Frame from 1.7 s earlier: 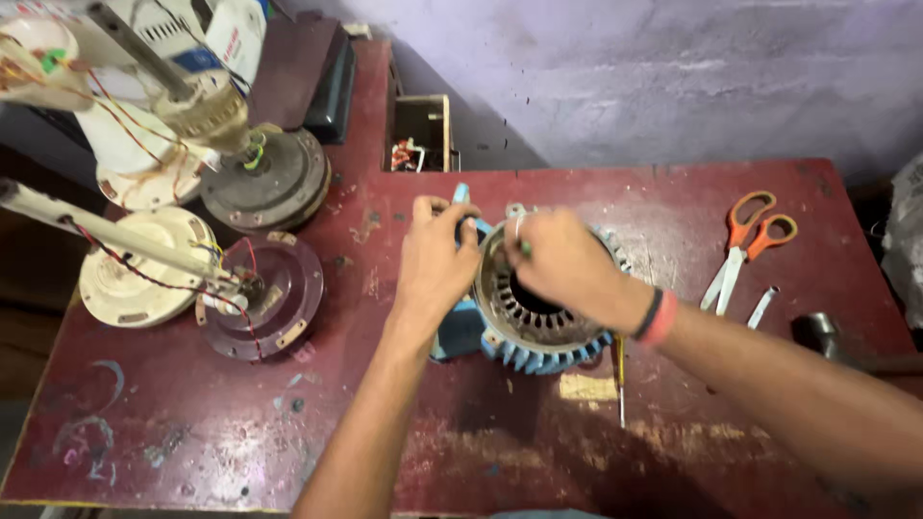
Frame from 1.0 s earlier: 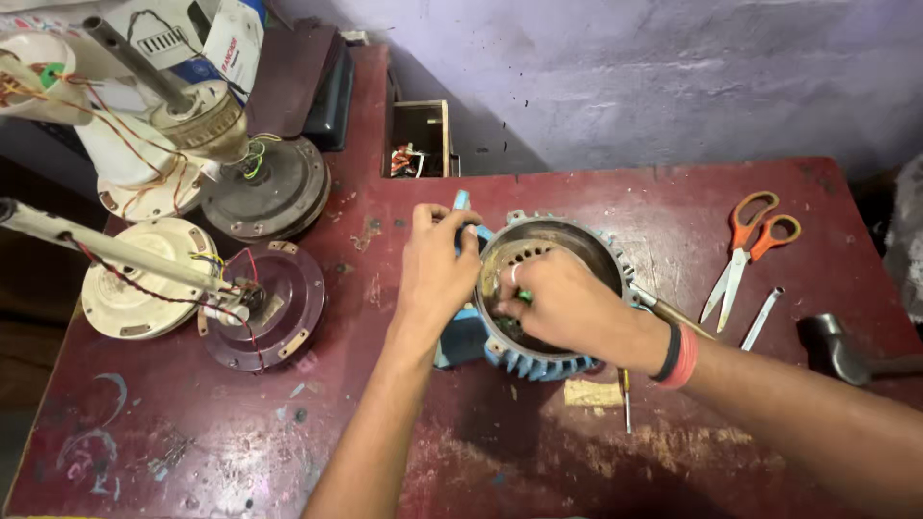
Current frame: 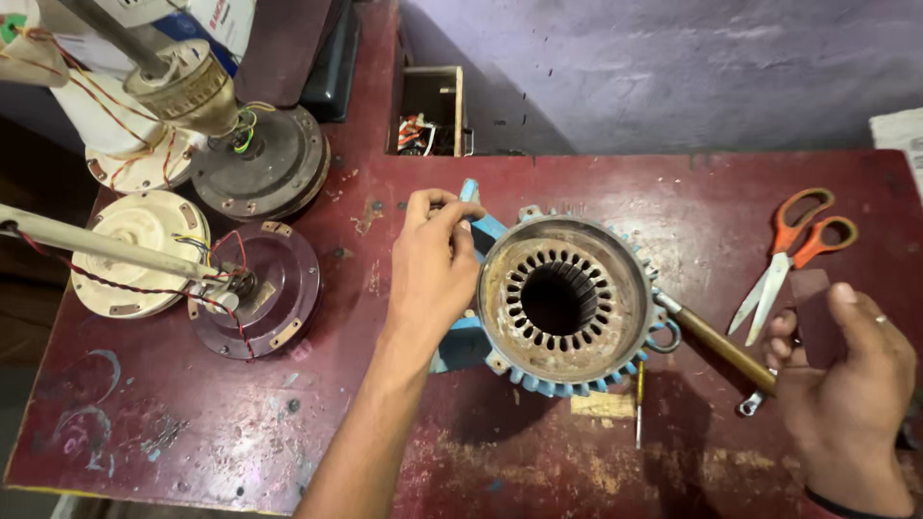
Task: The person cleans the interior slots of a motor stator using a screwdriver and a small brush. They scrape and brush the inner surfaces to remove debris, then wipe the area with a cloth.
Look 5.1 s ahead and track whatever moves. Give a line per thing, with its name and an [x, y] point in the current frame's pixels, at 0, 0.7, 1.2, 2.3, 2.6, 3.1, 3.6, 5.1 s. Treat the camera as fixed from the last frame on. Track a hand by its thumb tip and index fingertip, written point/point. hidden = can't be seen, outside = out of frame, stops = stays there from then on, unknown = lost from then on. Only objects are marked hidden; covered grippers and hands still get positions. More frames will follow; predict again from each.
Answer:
green-backed brown sandpaper strip: [815, 314] [686, 311] [701, 268] [750, 244] [838, 265] [765, 301] [694, 388] [677, 415]
yellow-handled screwdriver: [639, 378] [639, 378] [639, 378] [639, 378] [639, 378] [639, 378] [639, 378] [703, 317]
left hand: [463, 227]/[479, 213] [448, 235]/[479, 204] [462, 230]/[479, 210] [444, 285]/[432, 291] [438, 295]/[431, 297] [459, 235]/[454, 233] [555, 134]/[549, 132] [575, 179]/[568, 175]
right hand: [843, 304]/[824, 318] [700, 306]/[683, 313] [732, 267]/[709, 290] [798, 200]/[764, 217] [884, 270]/[844, 286] [779, 300]/[772, 300] [673, 381]/[684, 370] [614, 266]/[631, 265]

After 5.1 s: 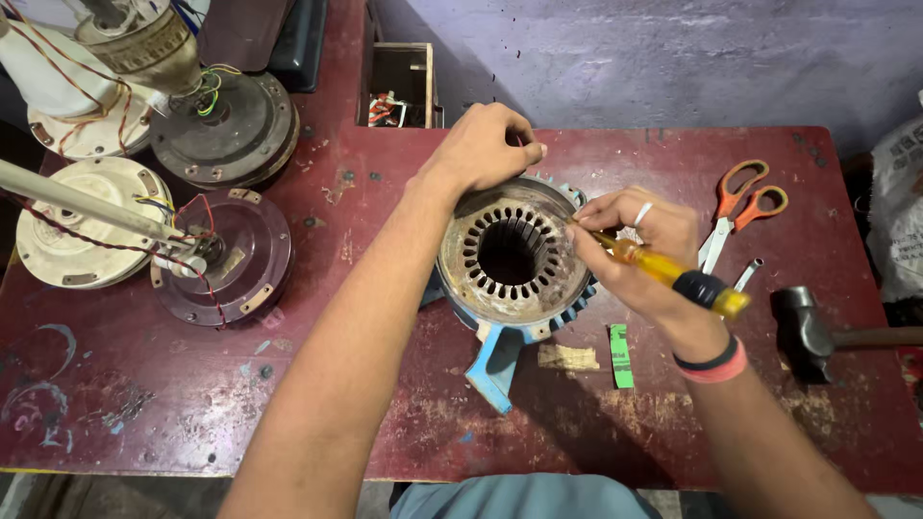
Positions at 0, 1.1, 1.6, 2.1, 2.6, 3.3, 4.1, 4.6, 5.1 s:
yellow-handled screwdriver: [652, 264] [643, 310] [637, 304] [659, 327] [649, 318] [654, 340] [654, 320] [648, 328] [635, 313]
left hand: [536, 151]/[530, 149] [549, 164]/[536, 177] [547, 163]/[528, 177] [522, 162]/[526, 143] [483, 196]/[501, 156] stops
right hand: [572, 230]/[588, 228] [570, 256]/[584, 251] [576, 263]/[594, 262] [578, 264]/[593, 261] [583, 266]/[599, 271] [578, 273]/[589, 277] [584, 261]/[595, 267] [577, 265]/[591, 264] [576, 261]/[594, 264]

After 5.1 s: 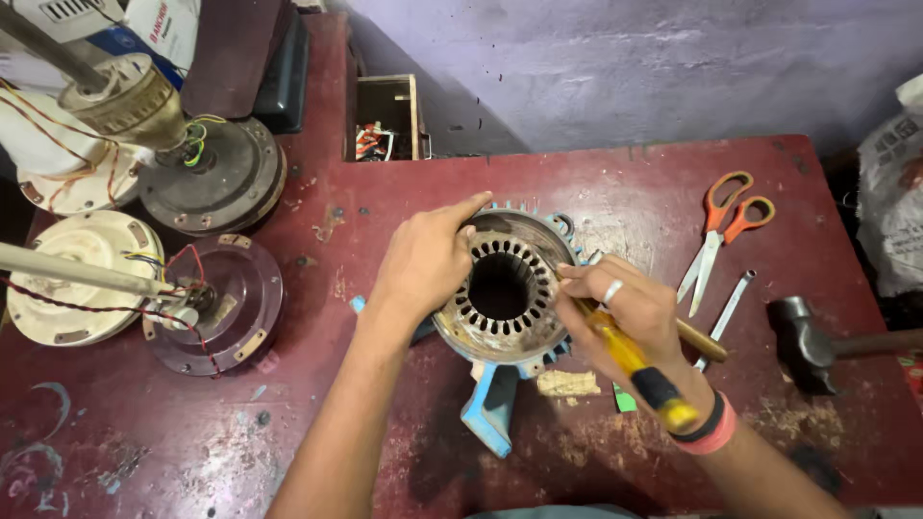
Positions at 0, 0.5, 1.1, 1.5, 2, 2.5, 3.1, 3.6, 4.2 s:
yellow-handled screwdriver: [625, 352] [644, 374] [631, 340] [645, 361] [606, 357] [573, 361] [581, 353] [575, 359] [574, 361]
left hand: [471, 233]/[488, 193] [471, 232]/[486, 195] [484, 234]/[489, 196] [484, 233]/[489, 195] [486, 233]/[491, 195] [502, 256]/[493, 193] stops
right hand: [566, 294]/[583, 297] [567, 291]/[582, 297] [554, 287]/[567, 290] [569, 292]/[583, 293] [551, 299]/[568, 299] [534, 303]/[543, 290] [528, 288]/[539, 282] [523, 293]/[532, 285] [527, 297]/[538, 292]

